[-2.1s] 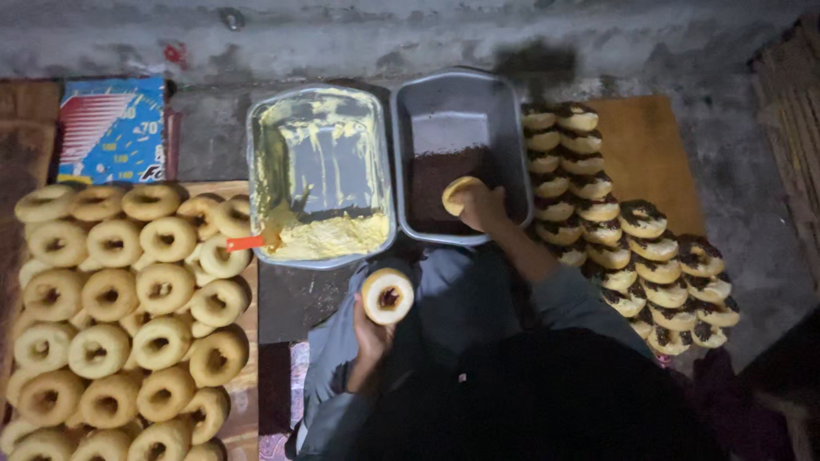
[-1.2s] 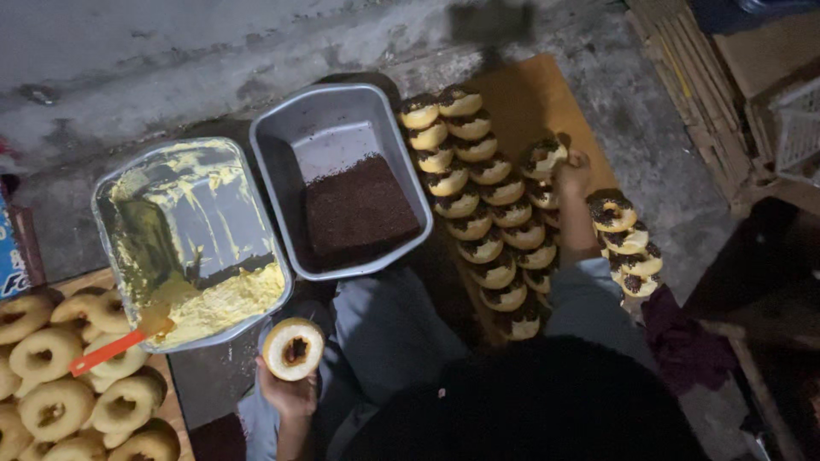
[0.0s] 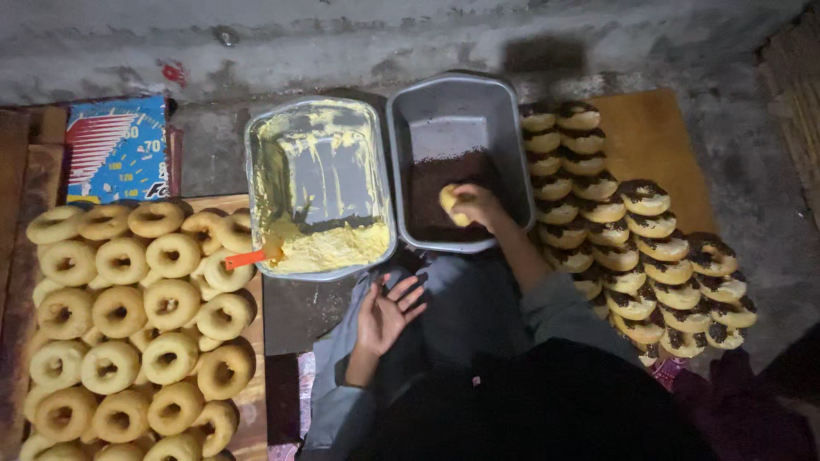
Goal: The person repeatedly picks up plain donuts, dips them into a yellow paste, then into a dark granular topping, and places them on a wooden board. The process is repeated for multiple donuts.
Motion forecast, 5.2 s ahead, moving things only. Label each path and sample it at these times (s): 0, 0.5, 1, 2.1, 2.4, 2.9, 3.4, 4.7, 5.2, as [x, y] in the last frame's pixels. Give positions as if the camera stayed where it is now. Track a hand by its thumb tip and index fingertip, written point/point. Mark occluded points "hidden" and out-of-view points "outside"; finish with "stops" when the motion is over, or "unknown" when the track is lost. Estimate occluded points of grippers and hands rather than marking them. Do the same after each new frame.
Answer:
ring donut: [456, 204] [495, 217] [644, 183] [617, 177] stops
ring donut: [224, 315] [224, 315] [224, 315] [224, 315] [224, 315] [224, 315] [385, 323] [319, 262] [323, 329]
ring donut: [224, 371] [224, 371] [224, 371] [224, 371] [205, 380] [208, 331] [358, 344] [300, 319] [318, 338]
left hand: [374, 286]/[389, 275] [371, 288]/[387, 276] [378, 283]/[395, 270] [271, 342]/[262, 344] [223, 376]/[180, 400] [218, 323]/[176, 340] [347, 355]/[346, 341] [258, 336]/[282, 313] [282, 341]/[311, 317]
right hand: [457, 201]/[459, 188] [526, 209]/[511, 205] [675, 181]/[676, 178] [447, 333]/[444, 322] [430, 345]/[426, 332] [431, 350]/[425, 339] [387, 327]/[381, 308] [296, 299]/[288, 284] [333, 376]/[316, 362]

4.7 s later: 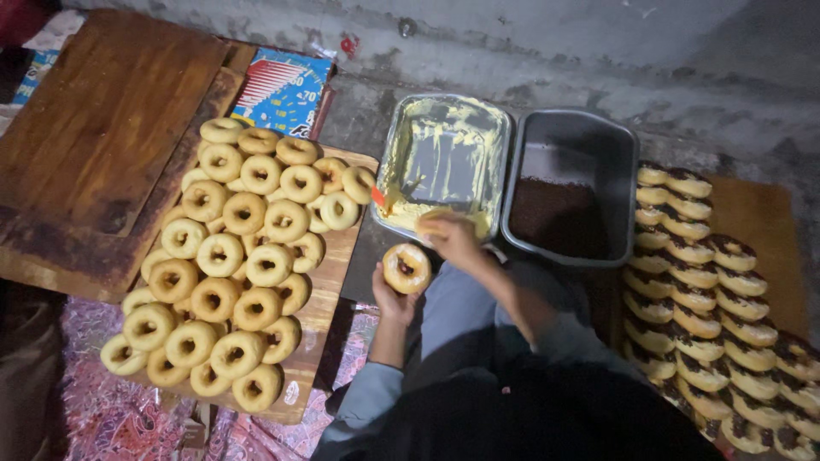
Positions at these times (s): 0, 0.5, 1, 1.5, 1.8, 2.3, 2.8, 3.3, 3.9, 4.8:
ring donut: [438, 225] [436, 277] [489, 288] [511, 273] [537, 240] [566, 197] [576, 205] [774, 239] [754, 226] [740, 225]
ring donut: [406, 268] [423, 284] [473, 282] [487, 275] [482, 270] [499, 277] [495, 280] [478, 278] [490, 270] [559, 209]
left hand: [377, 263]/[401, 253] [406, 269]/[435, 259] [472, 288]/[482, 276] [497, 285]/[499, 262] [461, 256]/[487, 248] [482, 258]/[505, 257] [481, 259]/[502, 260] [471, 257]/[489, 258] [483, 251]/[507, 249] [495, 236]/[529, 248]
right hand: [425, 241]/[423, 226] [451, 308]/[447, 288] [509, 293]/[502, 292] [522, 304]/[533, 276] [538, 270]/[549, 239] [563, 192]/[567, 182] [602, 204]/[594, 197] [815, 239]/[812, 236] [781, 214]/[789, 215] [561, 205]/[562, 194]

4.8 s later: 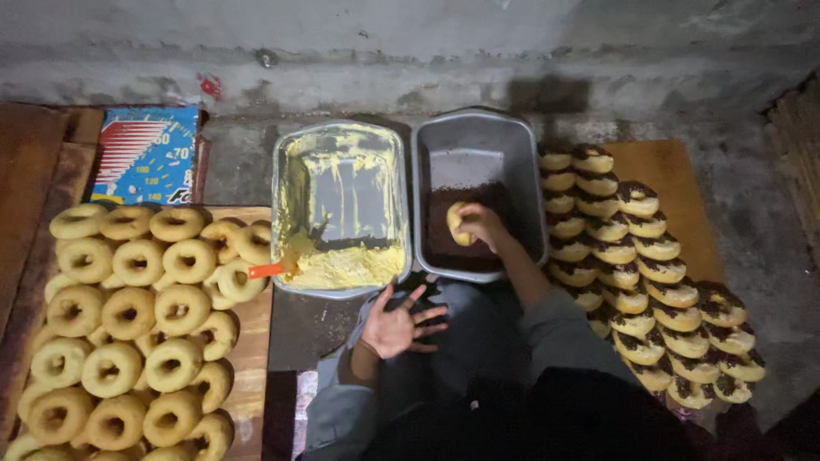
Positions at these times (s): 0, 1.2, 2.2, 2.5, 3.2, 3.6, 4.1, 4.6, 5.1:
ring donut: [461, 223] [648, 170] [624, 178] stops
ring donut: [170, 419] [170, 419] [170, 419] [170, 419] [170, 419] [170, 419] [368, 349] [355, 314] [331, 260]
ring donut: [160, 457] [160, 457] [160, 457] [160, 457] [155, 460] [153, 399] [352, 357] [327, 341] [311, 323]
left hand: [389, 284]/[427, 287] [391, 275]/[428, 273] [387, 278]/[417, 276] [370, 327]/[377, 320] outside [139, 417]/[129, 444] [333, 380]/[318, 357] [283, 354]/[301, 336] [262, 341]/[288, 320]
right hand: [459, 224]/[458, 211] [683, 166]/[668, 164] [412, 356]/[412, 346] [410, 370]/[410, 365] [407, 382]/[408, 377] [404, 379]/[405, 374] [379, 359]/[375, 339] [361, 338]/[350, 315] [316, 280]/[310, 267]

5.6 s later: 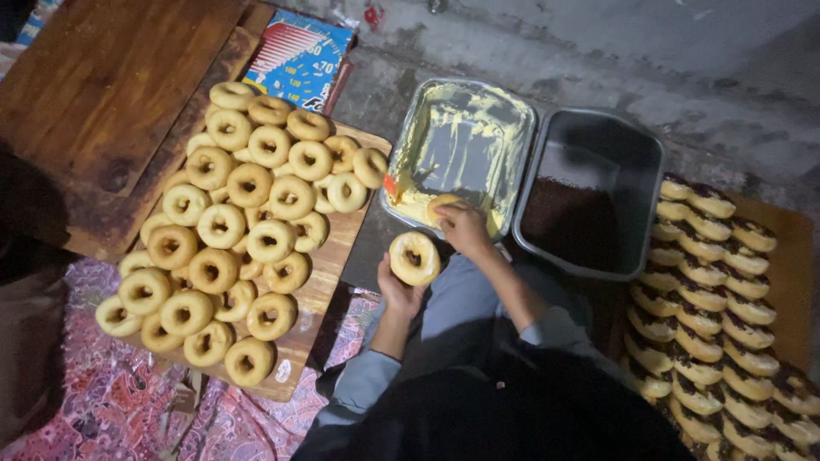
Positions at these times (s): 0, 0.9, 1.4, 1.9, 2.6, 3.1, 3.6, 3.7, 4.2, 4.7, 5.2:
ring donut: [445, 210] [481, 268] [503, 281] [512, 246] [606, 230] [813, 241] [792, 213] [782, 213] stops
ring donut: [414, 257] [459, 272] [473, 276] [464, 254] [520, 293] [609, 319] [627, 326] [627, 325] [615, 321] [630, 214] [608, 243]
left hand: [384, 255]/[407, 243] [441, 261]/[470, 255] [459, 273]/[483, 263] [443, 243]/[470, 239] [507, 269]/[534, 277] [618, 287]/[633, 312] [640, 295]/[648, 317] [642, 295]/[650, 315] [626, 289]/[643, 312] [624, 272]/[630, 293] [620, 273]/[628, 296]
right hand: [436, 223]/[434, 211] [497, 310]/[501, 284] [510, 314]/[514, 290] [530, 275]/[528, 245] [640, 226]/[629, 218] outside outside outside [661, 287]/[640, 287] [634, 212]/[635, 204] [641, 235]/[628, 225]

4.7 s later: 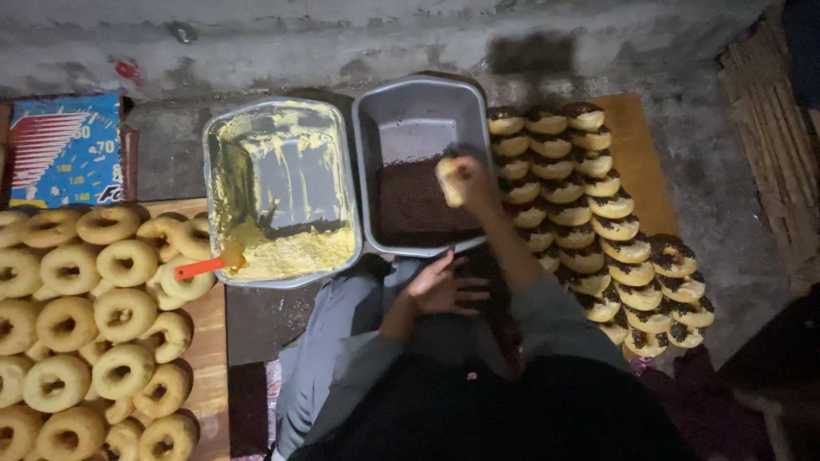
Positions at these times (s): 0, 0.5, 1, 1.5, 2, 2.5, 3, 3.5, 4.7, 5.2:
ring donut: [451, 181] [445, 217] [651, 231] [638, 236] [650, 231] stops
ring donut: [168, 437] [168, 437] [168, 437] [168, 437] [168, 437] [168, 437] [168, 437] [156, 437] [292, 247] [293, 249]
ring donut: outside outside outside outside outside outside outside [134, 450] [274, 322] [276, 317]
left hand: [451, 251]/[474, 259] [447, 254]/[473, 263] [452, 250]/[476, 264] [458, 246]/[480, 261] [446, 248]/[474, 260] [297, 324]/[305, 319] outside outside [224, 346]/[250, 320] [228, 344]/[249, 316]
right hand: [444, 184]/[444, 174] [459, 202]/[448, 197] [685, 229]/[679, 226] [669, 230]/[675, 238] [495, 316]/[495, 306] [412, 352]/[410, 342] [413, 365]/[409, 357] [419, 356]/[416, 350] [263, 276]/[253, 265] [257, 285]/[252, 274]

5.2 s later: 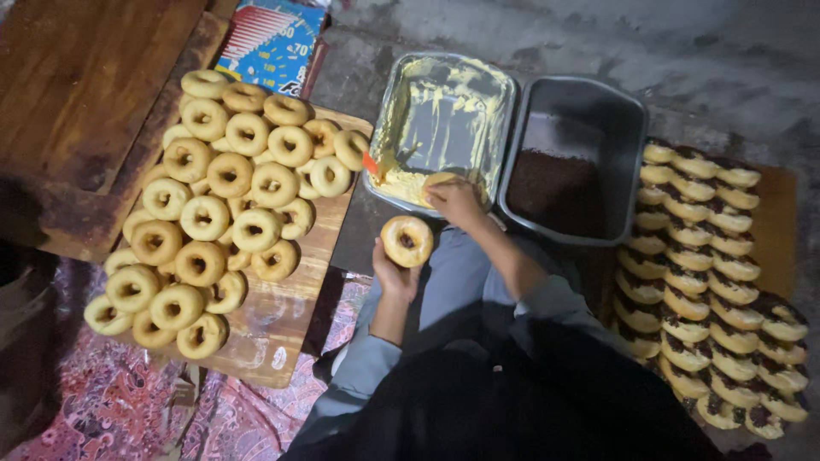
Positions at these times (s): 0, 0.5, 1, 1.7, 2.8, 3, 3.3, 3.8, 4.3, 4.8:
ring donut: [442, 190] [446, 238] [485, 277] [489, 275] [576, 189] [624, 206] [776, 270] outside outside outside
ring donut: [406, 241] [433, 269] [470, 283] [469, 277] [486, 259] [484, 258] [491, 257] [502, 260] [529, 262] [575, 196]
left hand: [376, 241]/[398, 226] [403, 246]/[430, 237] [443, 253]/[461, 244] [436, 254]/[464, 243] [447, 251]/[470, 248] [441, 249]/[465, 245] [439, 245]/[461, 242] [444, 245]/[466, 243] [479, 240]/[500, 247] [498, 211]/[530, 230]
right hand: [424, 201]/[423, 191] [447, 265]/[446, 240] [484, 281]/[486, 270] [486, 298]/[486, 272] [580, 199]/[576, 188] [650, 216]/[638, 202] [774, 297]/[779, 291] outside [692, 275]/[701, 266] [578, 197]/[571, 195]

